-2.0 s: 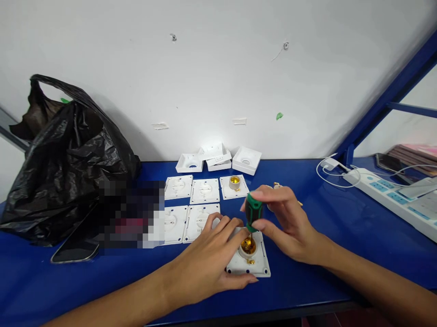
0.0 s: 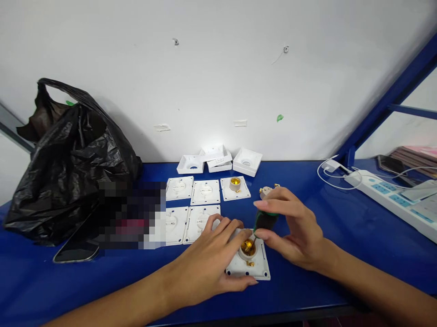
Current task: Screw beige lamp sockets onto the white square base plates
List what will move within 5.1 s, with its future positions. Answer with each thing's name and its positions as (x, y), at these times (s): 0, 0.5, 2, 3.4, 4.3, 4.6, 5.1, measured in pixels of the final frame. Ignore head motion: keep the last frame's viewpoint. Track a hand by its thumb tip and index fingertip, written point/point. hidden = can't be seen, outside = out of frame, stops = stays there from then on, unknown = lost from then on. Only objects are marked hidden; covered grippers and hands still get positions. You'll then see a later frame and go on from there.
green and black screwdriver: (264, 222) (264, 218) (281, 209) (272, 205) (293, 172) (293, 174) (270, 187)
white base plate with lamp socket: (249, 257) (248, 258) (251, 226) (248, 228) (240, 215) (240, 216) (241, 219)
left hand: (255, 288)/(253, 242) (257, 287)/(256, 238) (254, 242)/(258, 217) (254, 247)/(252, 217) (245, 226)/(245, 199) (242, 228)/(242, 200) (240, 221)/(245, 201)
right hand: (256, 232)/(256, 207) (254, 223)/(253, 199) (269, 207)/(286, 192) (264, 208)/(269, 188) (290, 170)/(301, 155) (292, 157)/(288, 150) (255, 187)/(254, 179)

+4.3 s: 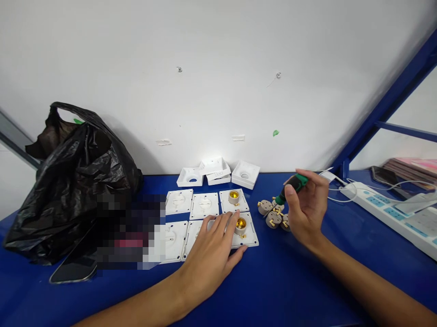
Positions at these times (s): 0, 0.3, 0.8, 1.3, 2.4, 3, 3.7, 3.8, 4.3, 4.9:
green and black screwdriver: (290, 190) (290, 191) (268, 204) (262, 218) (243, 246) (275, 244) (303, 192) (304, 192) (303, 191) (300, 194)
white base plate with lamp socket: (240, 231) (240, 231) (241, 235) (248, 241) (220, 209) (206, 234) stops
white square base plate: (195, 237) (195, 237) (195, 237) (202, 252) (196, 275) (252, 291) (249, 256) (251, 257) (251, 260) (251, 261)
beige lamp socket: (273, 220) (273, 220) (273, 220) (273, 220) (273, 220) (273, 220) (273, 220) (273, 220) (273, 220) (270, 229)
left hand: (245, 243)/(245, 214) (242, 244)/(241, 215) (240, 237)/(244, 217) (244, 250)/(248, 228) (221, 208)/(217, 198) (206, 236)/(211, 224) (227, 257)/(258, 266) (228, 255)/(258, 266) (238, 256)/(258, 268) (244, 254)/(258, 264)
right hand: (286, 188)/(296, 174) (288, 174)/(285, 167) (254, 204)/(253, 195) (250, 224)/(243, 212) (248, 246)/(245, 235) (255, 233)/(259, 243) (293, 179)/(299, 185) (293, 178)/(299, 184) (289, 179)/(296, 185) (294, 178)/(298, 182)

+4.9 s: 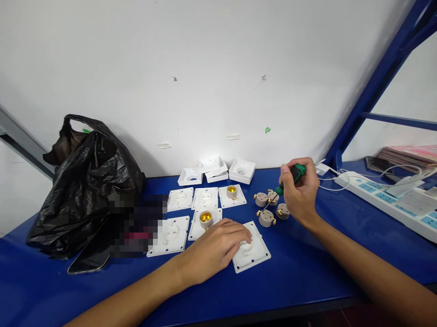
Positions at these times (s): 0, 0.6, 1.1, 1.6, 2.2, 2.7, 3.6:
green and black screwdriver: (288, 181) (300, 171) (289, 181) (288, 183) (286, 188) (274, 199) (269, 200)
beige lamp socket: (266, 218) (252, 226) (243, 231) (246, 238) (244, 240) (241, 234) (242, 236)
left hand: (241, 240)/(254, 247) (271, 222)/(275, 226) (249, 240)/(250, 221) (250, 246)/(264, 237) (243, 249)/(260, 236) (248, 244)/(244, 233) (247, 244)/(247, 232)
right hand: (281, 166)/(286, 170) (295, 157)/(299, 161) (282, 168)/(287, 171) (280, 170)/(285, 173) (279, 174)/(282, 177) (261, 190)/(265, 192) (259, 191)/(261, 192)

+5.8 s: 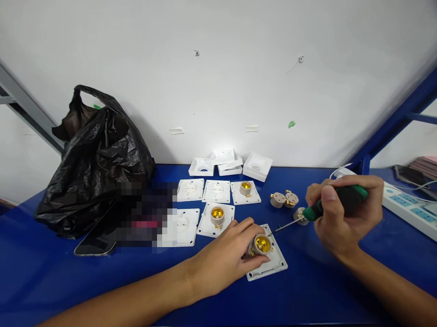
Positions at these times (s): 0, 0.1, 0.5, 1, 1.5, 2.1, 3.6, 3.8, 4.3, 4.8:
green and black screwdriver: (324, 207) (324, 213) (316, 226) (309, 224) (309, 230) (302, 227) (285, 211) (285, 213) stops
right hand: (322, 187)/(331, 190) (315, 195)/(326, 198) (301, 215)/(315, 213) (288, 217)/(305, 211) (290, 225)/(309, 218) (284, 225)/(298, 218) (272, 222)/(285, 185) (271, 223)/(285, 191) (272, 226)/(289, 195) (272, 227)/(289, 196)

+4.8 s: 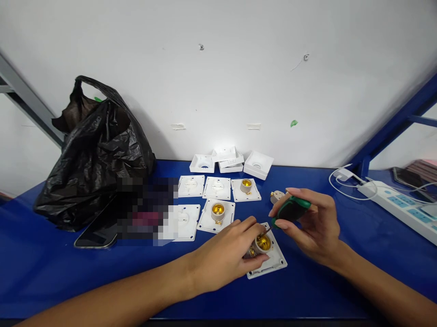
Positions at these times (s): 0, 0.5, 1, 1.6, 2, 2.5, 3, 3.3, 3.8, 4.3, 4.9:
green and black screwdriver: (287, 212) (283, 207) (281, 207) (280, 210) (281, 209) (278, 210) (285, 207) (283, 206) (280, 209) (279, 209) (280, 205)
right hand: (273, 223)/(291, 192) (271, 223)/(281, 186) (271, 222)/(284, 187) (272, 223)/(287, 191) (273, 222)/(286, 191) (272, 225)/(281, 191) (271, 220)/(289, 186) (269, 219)/(284, 185) (270, 227)/(286, 192) (272, 226)/(279, 189) (271, 218)/(281, 183)

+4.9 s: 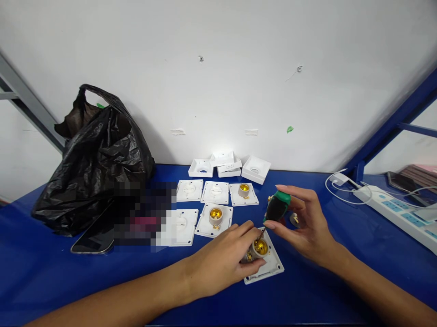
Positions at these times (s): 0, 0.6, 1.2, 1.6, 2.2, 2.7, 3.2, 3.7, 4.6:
right hand: (267, 222)/(276, 188) (266, 231)/(282, 195) stops

